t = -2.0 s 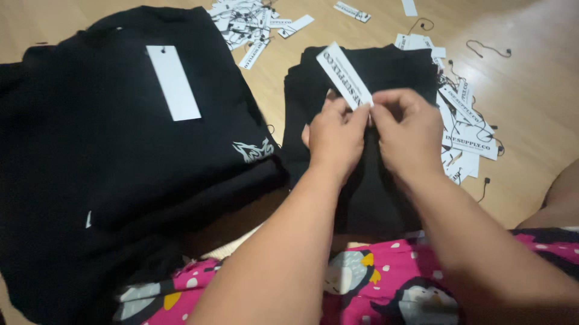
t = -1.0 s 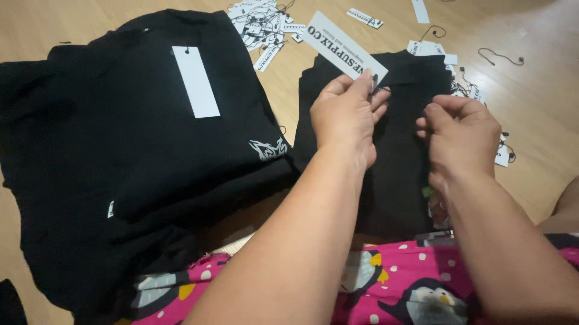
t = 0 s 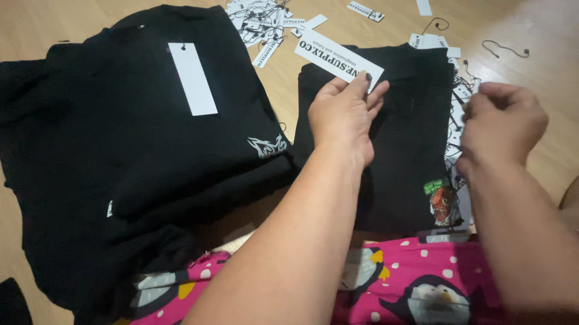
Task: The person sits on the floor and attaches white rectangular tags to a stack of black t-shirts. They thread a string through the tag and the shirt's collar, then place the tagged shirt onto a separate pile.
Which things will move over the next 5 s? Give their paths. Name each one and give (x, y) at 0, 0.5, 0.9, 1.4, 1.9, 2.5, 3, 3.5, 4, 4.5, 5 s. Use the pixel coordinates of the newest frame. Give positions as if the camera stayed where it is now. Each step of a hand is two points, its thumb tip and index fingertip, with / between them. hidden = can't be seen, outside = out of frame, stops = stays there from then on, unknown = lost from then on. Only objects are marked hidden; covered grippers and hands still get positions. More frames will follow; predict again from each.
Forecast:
white rectangular brand tag: (339, 60) (341, 72) (342, 86) (360, 111) (385, 100) hidden hidden hidden hidden hidden hidden
thin black tag string: (425, 84) (397, 84) (398, 87) (405, 80) (404, 72) (395, 83) (402, 89) (409, 96) (405, 88) (398, 93) (394, 92)
left hand: (366, 73)/(365, 72) (365, 86)/(364, 85) (364, 106)/(354, 102) (352, 113)/(357, 111) (385, 99)/(382, 76) (392, 85)/(385, 94) (402, 85)/(390, 75) (406, 97)/(392, 77) (401, 89)/(397, 73) (397, 93)/(395, 99) (393, 94)/(399, 88)
right hand: (477, 101)/(481, 87) (403, 100)/(414, 89) (418, 98)/(414, 102) (430, 89)/(431, 93) (426, 66)/(423, 68) (408, 80)/(403, 82) (412, 90)/(410, 93) (425, 91)/(422, 95) (413, 89)/(412, 92) (409, 90)/(404, 94) (402, 97)/(397, 97)

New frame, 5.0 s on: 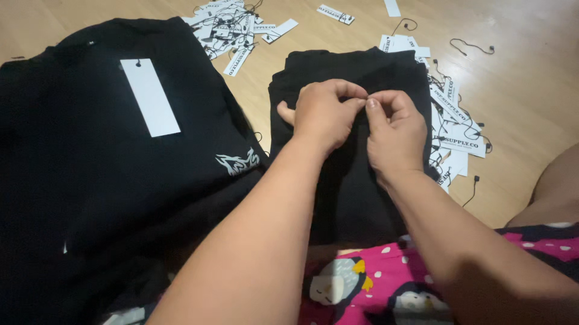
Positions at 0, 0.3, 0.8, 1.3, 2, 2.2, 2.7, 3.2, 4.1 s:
left hand: (365, 102)/(370, 95) (364, 106)/(367, 96) (360, 108)/(363, 97) (360, 106)/(362, 98) (357, 99)/(359, 92) (362, 99)/(364, 92) (360, 99)/(360, 88) (363, 110)/(359, 94) (359, 104)/(355, 89)
right hand: (375, 102)/(370, 102) (373, 107)/(368, 106) (371, 108)/(367, 106) (371, 109)/(367, 108) (366, 110)/(366, 109) (368, 109)/(366, 108) (373, 106)/(367, 102) (372, 104)/(365, 102) (366, 100)/(359, 100)

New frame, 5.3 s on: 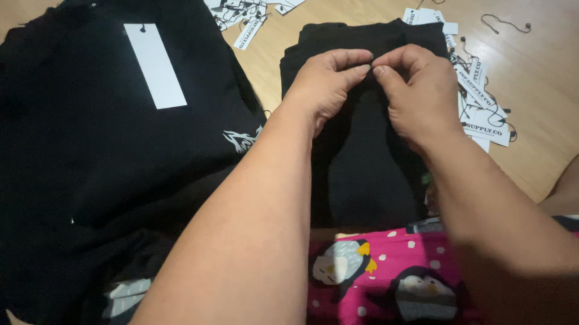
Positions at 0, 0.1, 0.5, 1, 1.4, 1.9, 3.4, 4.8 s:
thin black tag string: (372, 65) (368, 67) (369, 65) (368, 65) (365, 68) (367, 72) (365, 75) (371, 77)
left hand: (368, 70)/(371, 56) (366, 71)/(369, 55) (371, 70)/(371, 55) (367, 66)/(364, 68) (361, 72)/(365, 76) stops
right hand: (380, 70)/(376, 70) (378, 72)/(373, 70) (374, 70)/(370, 66) (373, 68)/(371, 72) (375, 72)/(367, 68) (372, 77)/(369, 75) (371, 77)/(367, 75) (378, 76)/(380, 76)

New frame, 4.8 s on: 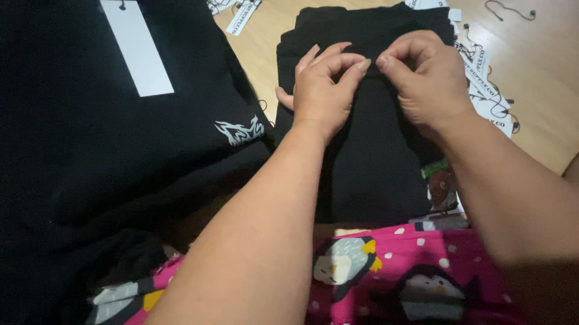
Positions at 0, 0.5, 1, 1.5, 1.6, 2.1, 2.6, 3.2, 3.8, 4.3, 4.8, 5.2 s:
thin black tag string: (374, 62) (370, 61) (373, 60) (375, 61) (372, 61) (373, 60) (372, 60) (375, 65) (388, 60) (382, 62) (391, 75) (386, 51)
left hand: (366, 64)/(367, 63) (364, 62)/(368, 63) (370, 62)/(370, 61) (364, 62)/(371, 69) (364, 63)/(370, 68) (366, 64)/(370, 65) (366, 57)/(370, 69) (368, 67)/(370, 66) (376, 60)/(385, 70) (368, 65)/(372, 70) (354, 47)/(367, 47) (370, 55)/(369, 58)
right hand: (382, 61)/(383, 62) (374, 64)/(377, 60) (381, 59)/(383, 60) (381, 64)/(383, 61) (380, 62)/(381, 63) (381, 60)/(380, 60) (379, 63)/(379, 61) (386, 63)/(383, 62) (394, 62)/(391, 61) (395, 61)/(390, 62) (396, 81)/(392, 80) (391, 58)/(387, 54)

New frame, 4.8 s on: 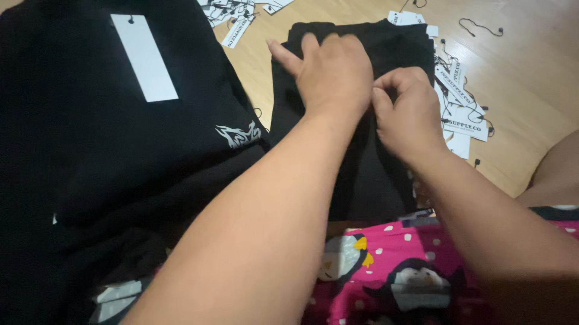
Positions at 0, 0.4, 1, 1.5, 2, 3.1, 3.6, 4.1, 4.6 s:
thin black tag string: (374, 86) (368, 64) (369, 64) (360, 67) (367, 68) hidden (367, 69) (369, 66) (366, 64)
left hand: (340, 61)/(351, 61) (354, 68)/(353, 71) (348, 72)/(346, 71) (352, 72)/(351, 61) (355, 69)/(349, 75) (356, 69)/(364, 76) (358, 73)/(361, 64) (363, 67)/(360, 62) (357, 69)/(353, 61)
right hand: (379, 92)/(375, 91) (373, 71)/(369, 67) (377, 62)/(388, 57) (366, 63)/(376, 61) (373, 66)/(385, 65) (372, 71)/(382, 70) (377, 64)/(389, 61) (377, 63)/(388, 62) (384, 49)/(388, 44)

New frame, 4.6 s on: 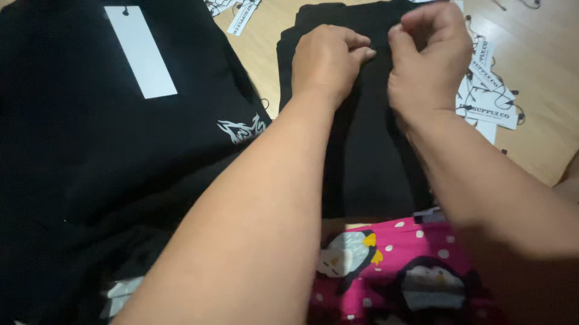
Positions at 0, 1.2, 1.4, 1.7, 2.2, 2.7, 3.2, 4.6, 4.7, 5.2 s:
white rectangular brand tag: hidden hidden hidden hidden hidden hidden hidden (397, 128) (400, 128) (399, 105)
thin black tag string: (382, 45) (368, 47) (363, 46) (360, 47) (361, 49) (364, 49) (357, 44) (366, 79) (368, 75) (378, 78)
left hand: (371, 51)/(368, 43) (364, 50)/(362, 46) (359, 50)/(361, 45) (355, 51)/(359, 45) (349, 59)/(356, 42) (364, 53)/(363, 44) (339, 34)/(345, 39) (385, 110)/(394, 102) (387, 106)/(393, 96) (387, 108)/(402, 107)
right hand: (402, 28)/(407, 22) (378, 48)/(372, 34) (369, 45)/(363, 42) (364, 48)/(358, 25) (377, 50)/(373, 22) (370, 49)/(369, 27) (391, 64)/(386, 59) (395, 103)/(403, 83) (402, 90)/(409, 77) (395, 103)/(394, 76)

